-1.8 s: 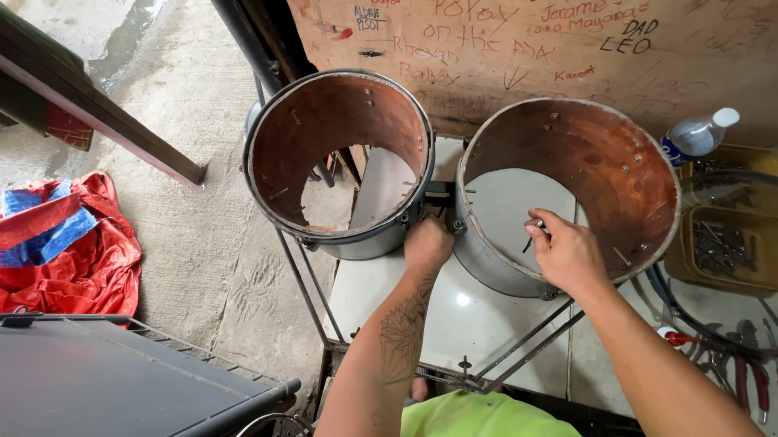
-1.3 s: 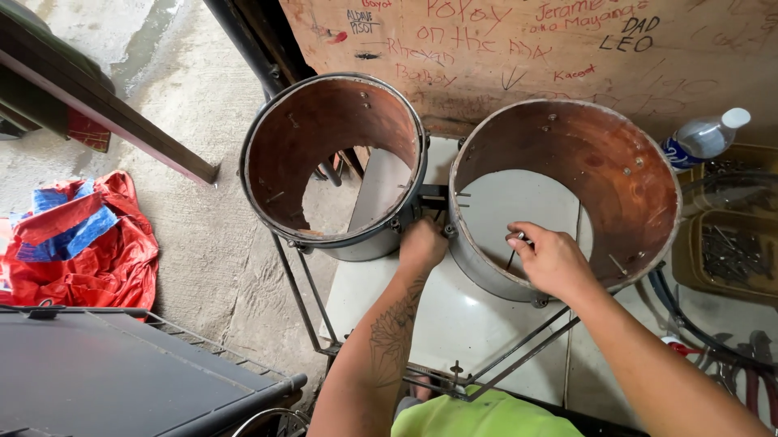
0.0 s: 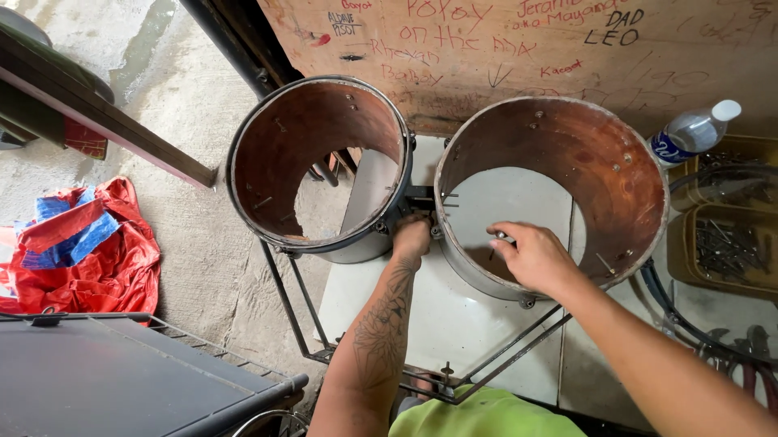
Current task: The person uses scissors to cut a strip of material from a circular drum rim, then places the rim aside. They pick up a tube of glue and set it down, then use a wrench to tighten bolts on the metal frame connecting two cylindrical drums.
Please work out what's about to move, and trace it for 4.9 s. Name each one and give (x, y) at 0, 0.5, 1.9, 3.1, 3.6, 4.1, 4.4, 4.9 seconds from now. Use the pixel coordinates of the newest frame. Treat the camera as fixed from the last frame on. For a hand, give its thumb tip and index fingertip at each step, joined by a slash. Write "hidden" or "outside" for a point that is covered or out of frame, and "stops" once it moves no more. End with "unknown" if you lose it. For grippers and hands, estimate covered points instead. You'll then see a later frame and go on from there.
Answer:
small dark metal wrench: (497, 243) (468, 221) (474, 201) (451, 214) (455, 215) (454, 222) (455, 229) (451, 229)
right hand: (497, 244)/(491, 233) (480, 243)/(484, 244) (489, 207)/(485, 203) (450, 226)/(455, 230) (464, 221)/(471, 220) (454, 237)/(453, 233) (459, 237)/(454, 230) (442, 238)/(446, 232)

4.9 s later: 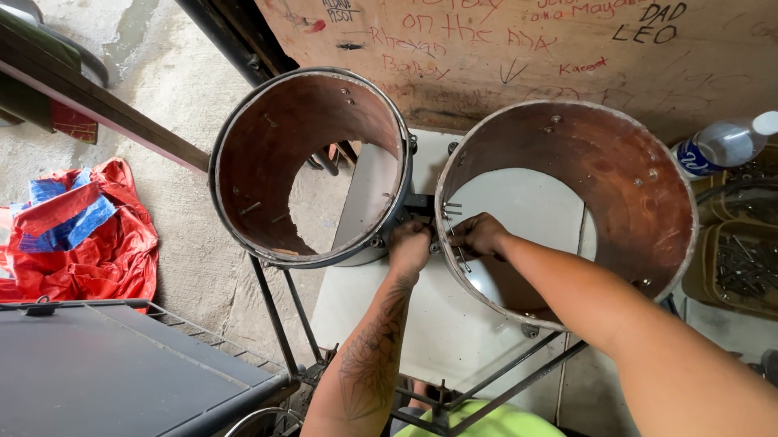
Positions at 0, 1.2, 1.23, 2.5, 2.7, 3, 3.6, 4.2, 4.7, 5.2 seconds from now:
right hand: (443, 247)/(447, 240) (451, 243)/(446, 229) (453, 243)/(447, 231) (466, 263)/(467, 259) (466, 248)/(464, 247) (459, 253)/(456, 235) (452, 244)/(451, 234) (459, 272)/(453, 245) (461, 271)/(459, 251) (457, 269)/(459, 259)

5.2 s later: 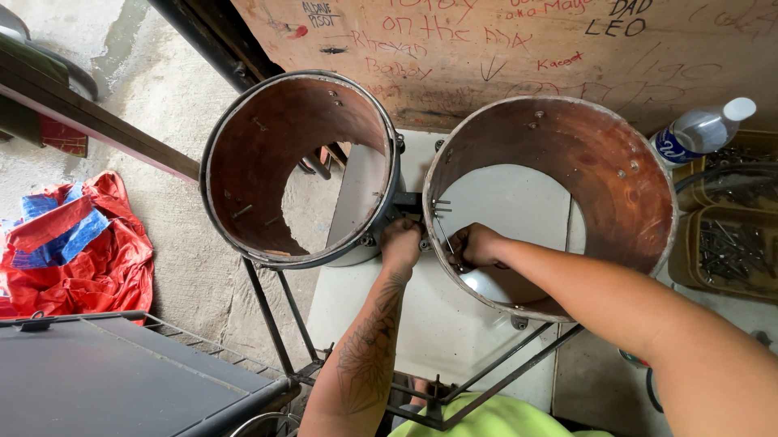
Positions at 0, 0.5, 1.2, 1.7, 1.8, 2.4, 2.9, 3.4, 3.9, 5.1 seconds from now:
small dark metal wrench: (447, 240) (444, 239) (443, 232) (443, 233) (444, 235) (443, 229) (443, 208) (446, 204) (448, 211) (447, 241)
right hand: (447, 265)/(449, 255) (447, 261)/(444, 253) (445, 251)/(439, 252) (450, 265)/(451, 253) (454, 263)/(461, 259) (461, 250)/(469, 252) (448, 221)/(443, 214) (447, 206)/(441, 196) (452, 222)/(444, 217) (459, 278)/(460, 271)

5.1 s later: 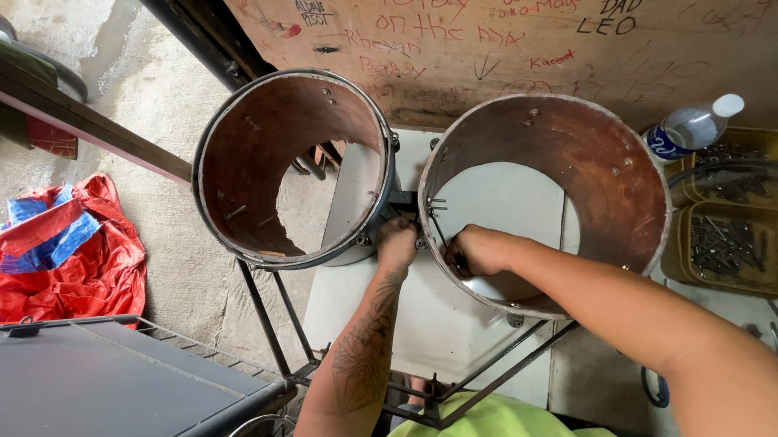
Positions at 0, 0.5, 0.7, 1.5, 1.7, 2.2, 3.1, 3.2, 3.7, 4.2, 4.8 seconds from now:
small dark metal wrench: (442, 238) (443, 238) (441, 239) (442, 221) (442, 224) (441, 237) (441, 234) (441, 233) (442, 233) (439, 225) (444, 212)
right hand: (454, 275)/(455, 268) (461, 268)/(471, 263) (464, 252)/(477, 255) (454, 239)/(464, 243) (454, 242)/(464, 248) (454, 269)/(466, 267) (460, 256)/(461, 257) (461, 255)/(465, 258) (459, 251)/(458, 252) (452, 240)/(458, 236) (449, 216)/(442, 210)

